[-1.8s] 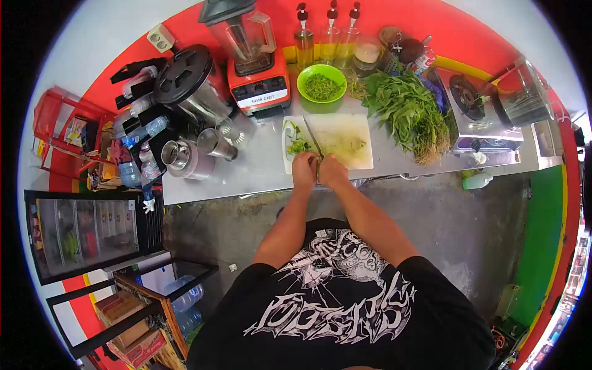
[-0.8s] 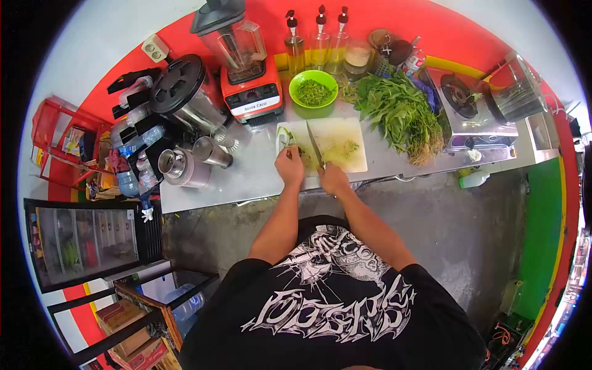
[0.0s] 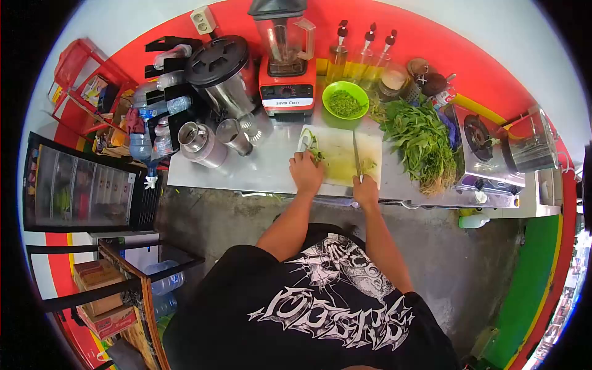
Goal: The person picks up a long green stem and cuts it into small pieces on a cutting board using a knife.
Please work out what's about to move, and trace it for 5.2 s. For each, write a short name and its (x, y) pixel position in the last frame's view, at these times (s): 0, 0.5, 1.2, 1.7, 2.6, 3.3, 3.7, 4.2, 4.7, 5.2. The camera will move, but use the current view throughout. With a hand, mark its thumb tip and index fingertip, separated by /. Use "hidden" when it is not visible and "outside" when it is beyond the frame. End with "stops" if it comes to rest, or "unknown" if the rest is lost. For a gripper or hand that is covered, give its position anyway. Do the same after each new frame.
kitchen knife: (357, 157) (353, 157) (356, 157) (355, 156) (350, 157) stops
left hand: (318, 161)/(314, 156) (319, 153)/(316, 152) (326, 164)/(328, 163) (323, 163)/(323, 162) (324, 166)/(323, 165) stops

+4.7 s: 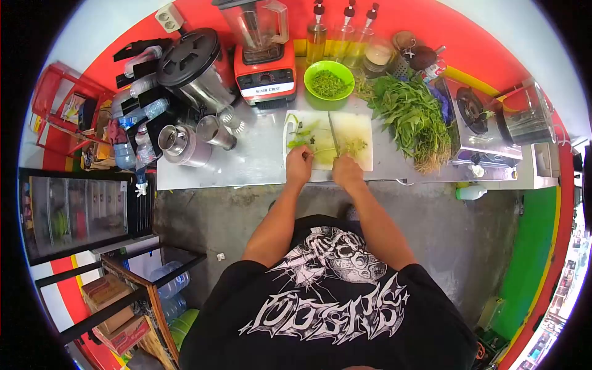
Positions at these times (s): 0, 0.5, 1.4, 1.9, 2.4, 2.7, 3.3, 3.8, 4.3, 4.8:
kitchen knife: (334, 138) (334, 138) (332, 139) (355, 145) (349, 147) (347, 145) (343, 144) (342, 140) stops
long thin green stem: (323, 151) (322, 151) (319, 154) (331, 162) stops
left hand: (312, 154)/(309, 153) (311, 154)/(309, 153) (310, 155)/(310, 153) (326, 160)/(325, 157) (329, 158)/(322, 156) stops
right hand: (334, 158)/(344, 160) (333, 159)/(342, 161) (328, 159)/(337, 161) (357, 166)/(365, 167) (352, 171)/(359, 170) (350, 176)/(355, 174) (348, 174)/(353, 170) (346, 168)/(352, 161) (344, 169)/(352, 167) (345, 169)/(350, 167)

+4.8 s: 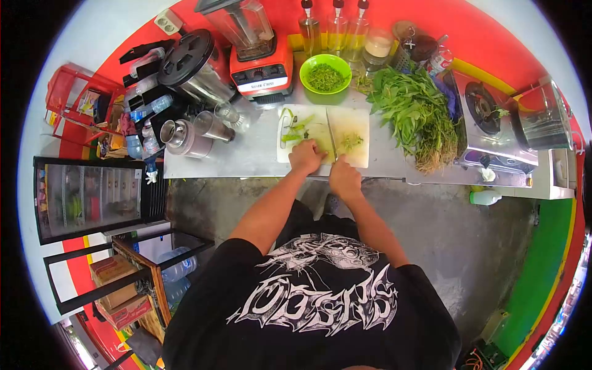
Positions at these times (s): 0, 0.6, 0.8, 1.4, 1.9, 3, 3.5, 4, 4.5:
kitchen knife: (332, 136) (330, 134) (328, 132) (328, 137) (324, 135) (349, 142) (348, 145) stops
long thin green stem: (327, 154) (325, 152) (326, 151) (325, 153) (323, 153) (327, 158) (338, 158) stops
left hand: (326, 151)/(314, 152) (325, 152)/(316, 153) (325, 152)/(319, 152) (321, 153)/(319, 150) (321, 153)/(319, 151) (316, 159)/(318, 153) (336, 158)/(333, 152) stops
right hand: (337, 165)/(343, 163) (335, 163)/(341, 158) (334, 161)/(340, 156) (334, 166)/(340, 161) (333, 165)/(339, 159) (350, 167)/(360, 166) (350, 173)/(359, 169) (352, 174)/(358, 168) (348, 173)/(354, 166)

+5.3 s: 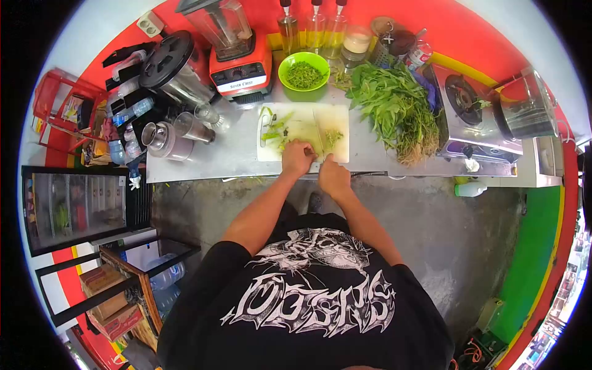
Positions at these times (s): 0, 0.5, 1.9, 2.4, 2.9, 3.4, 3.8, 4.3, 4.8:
kitchen knife: (320, 136) (320, 137) (313, 136) (311, 141) (323, 132) (311, 140) (328, 133) (313, 139) (308, 136)
leafy green sprig: hidden hidden hidden hidden (281, 135) (282, 150) (288, 150) (304, 148) (308, 150)
left hand: (316, 155)/(311, 152) (315, 156)/(311, 153) (310, 156)/(308, 151) (309, 154)/(307, 151) (293, 143)/(296, 138) (273, 153)/(274, 143) (286, 152)/(288, 146) (302, 150)/(305, 147) (305, 149)/(306, 149)
right hand: (326, 168)/(333, 161) (327, 166)/(333, 159) (321, 167)/(328, 160) (318, 172)/(325, 165) (326, 158)/(331, 155) (318, 164)/(325, 158) (331, 156)/(340, 154) (318, 159)/(328, 158) (315, 164)/(321, 164)

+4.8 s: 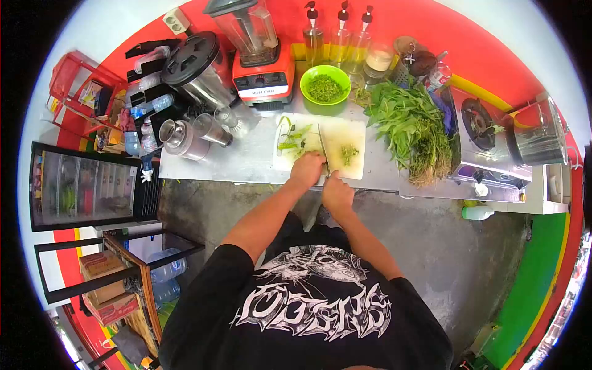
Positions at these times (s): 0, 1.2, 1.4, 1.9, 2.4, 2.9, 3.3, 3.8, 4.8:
right hand: (328, 178)/(335, 178) (326, 178)/(333, 173) (326, 172)/(332, 168) (329, 178)/(334, 171) (326, 183)/(332, 174) (323, 178)/(328, 171) (323, 179)/(329, 173) (332, 171)/(343, 169) (328, 176)/(332, 171)

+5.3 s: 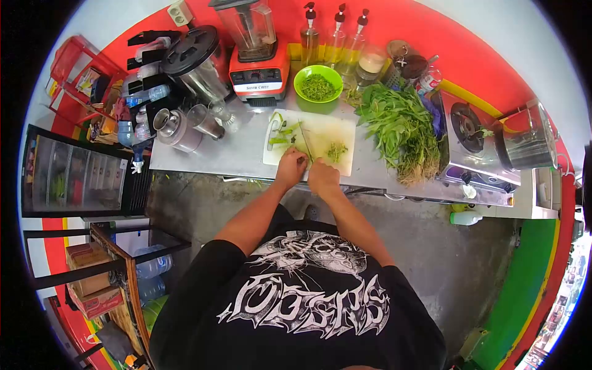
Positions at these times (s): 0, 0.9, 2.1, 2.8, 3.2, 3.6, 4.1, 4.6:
kitchen knife: (306, 145) (311, 141) (328, 141) (305, 147) (331, 144) (318, 144) stops
thick green stalk: (278, 141) (278, 141) (276, 143) (290, 147) (304, 155) (307, 159) stops
left hand: (305, 159)/(305, 156) (287, 168)/(289, 154) (274, 146)/(272, 143) (288, 148)/(286, 145) (299, 156)/(296, 153) (301, 161)/(299, 158) stops
right hand: (314, 173)/(320, 165) (311, 165)/(320, 163) (325, 163)/(334, 165) (307, 168)/(316, 168) (329, 166)/(338, 168) (319, 169)/(328, 168) (323, 176)/(328, 169) (320, 174)/(327, 171)

